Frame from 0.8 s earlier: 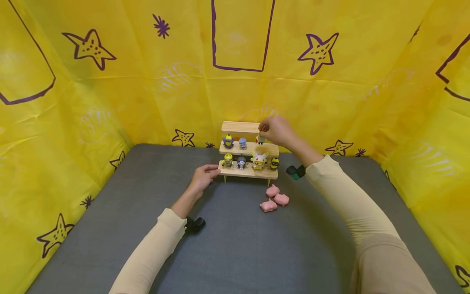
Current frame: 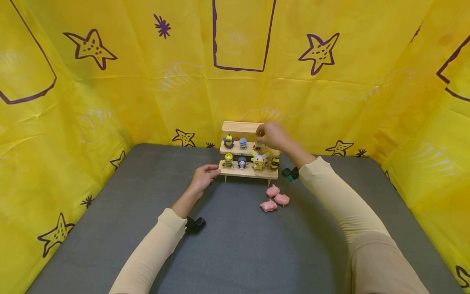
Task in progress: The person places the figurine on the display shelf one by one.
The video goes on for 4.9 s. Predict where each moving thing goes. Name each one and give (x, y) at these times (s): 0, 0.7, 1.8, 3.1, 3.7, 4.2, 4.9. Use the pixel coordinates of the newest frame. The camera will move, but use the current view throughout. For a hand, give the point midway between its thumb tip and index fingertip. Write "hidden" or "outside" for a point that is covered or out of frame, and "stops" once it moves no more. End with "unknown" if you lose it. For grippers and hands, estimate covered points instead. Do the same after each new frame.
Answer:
right hand: (254, 137) (254, 139) (267, 139) (283, 194) (281, 200) (278, 204) (279, 210)

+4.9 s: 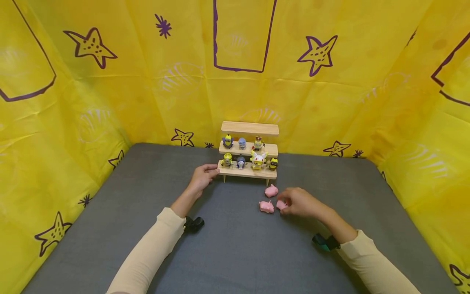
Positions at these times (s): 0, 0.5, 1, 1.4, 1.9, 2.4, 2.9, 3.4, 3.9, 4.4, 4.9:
pink pig figurine: (282, 205) (281, 209) (281, 209) (281, 210) (282, 207) (282, 195) (280, 176) (277, 162) (272, 143) (263, 129) (249, 123)
right hand: (278, 210) (280, 213) (277, 213) (276, 213) (279, 210) (278, 197) (277, 180) (274, 164) (268, 145) (259, 130) (245, 124)

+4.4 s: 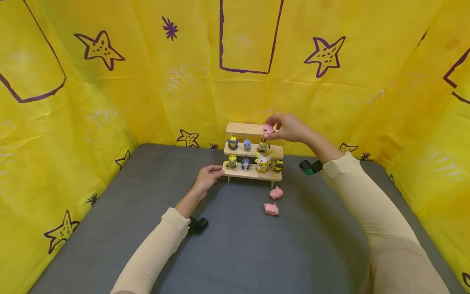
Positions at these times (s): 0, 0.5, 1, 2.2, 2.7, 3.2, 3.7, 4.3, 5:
pink pig figurine: (268, 131) (255, 125) (243, 123) (238, 125) stops
right hand: (264, 131) (250, 125) (239, 123) (255, 119) (275, 143) (279, 178) (277, 196) (278, 201) (277, 203)

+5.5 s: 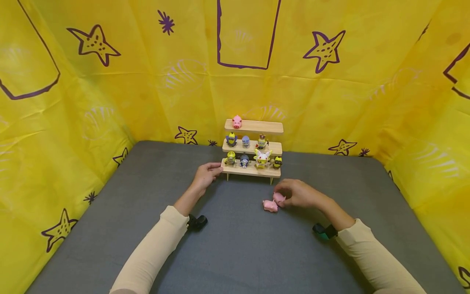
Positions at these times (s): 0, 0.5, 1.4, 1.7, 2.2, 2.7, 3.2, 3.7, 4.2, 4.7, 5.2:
pink pig figurine: (279, 198) (280, 200) (283, 198) (286, 190) (288, 169) (283, 152) (281, 137) (272, 127) (262, 121) (257, 122) (256, 123)
right hand: (276, 201) (277, 203) (280, 201) (283, 193) (285, 172) (281, 155) (278, 139) (269, 129) (258, 122) (253, 123) (251, 123)

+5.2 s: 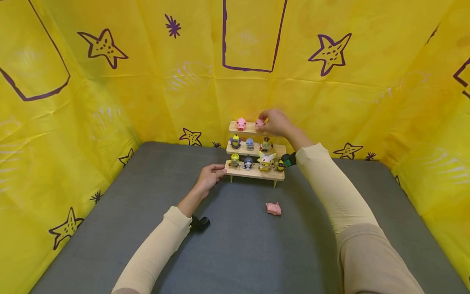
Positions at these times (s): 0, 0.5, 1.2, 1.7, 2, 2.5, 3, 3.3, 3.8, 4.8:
right hand: (256, 125) (252, 125) (256, 125) (262, 142) (271, 154) (275, 188) (273, 210) (273, 212) (264, 217) (263, 218)

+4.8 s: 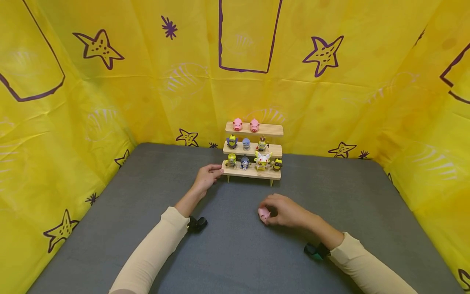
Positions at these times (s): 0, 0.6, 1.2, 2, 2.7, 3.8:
pink pig figurine: (264, 214) (272, 179) (272, 159) (279, 135) (277, 124) (272, 126)
right hand: (260, 217) (269, 182) (269, 161) (277, 138) (273, 126) (268, 128)

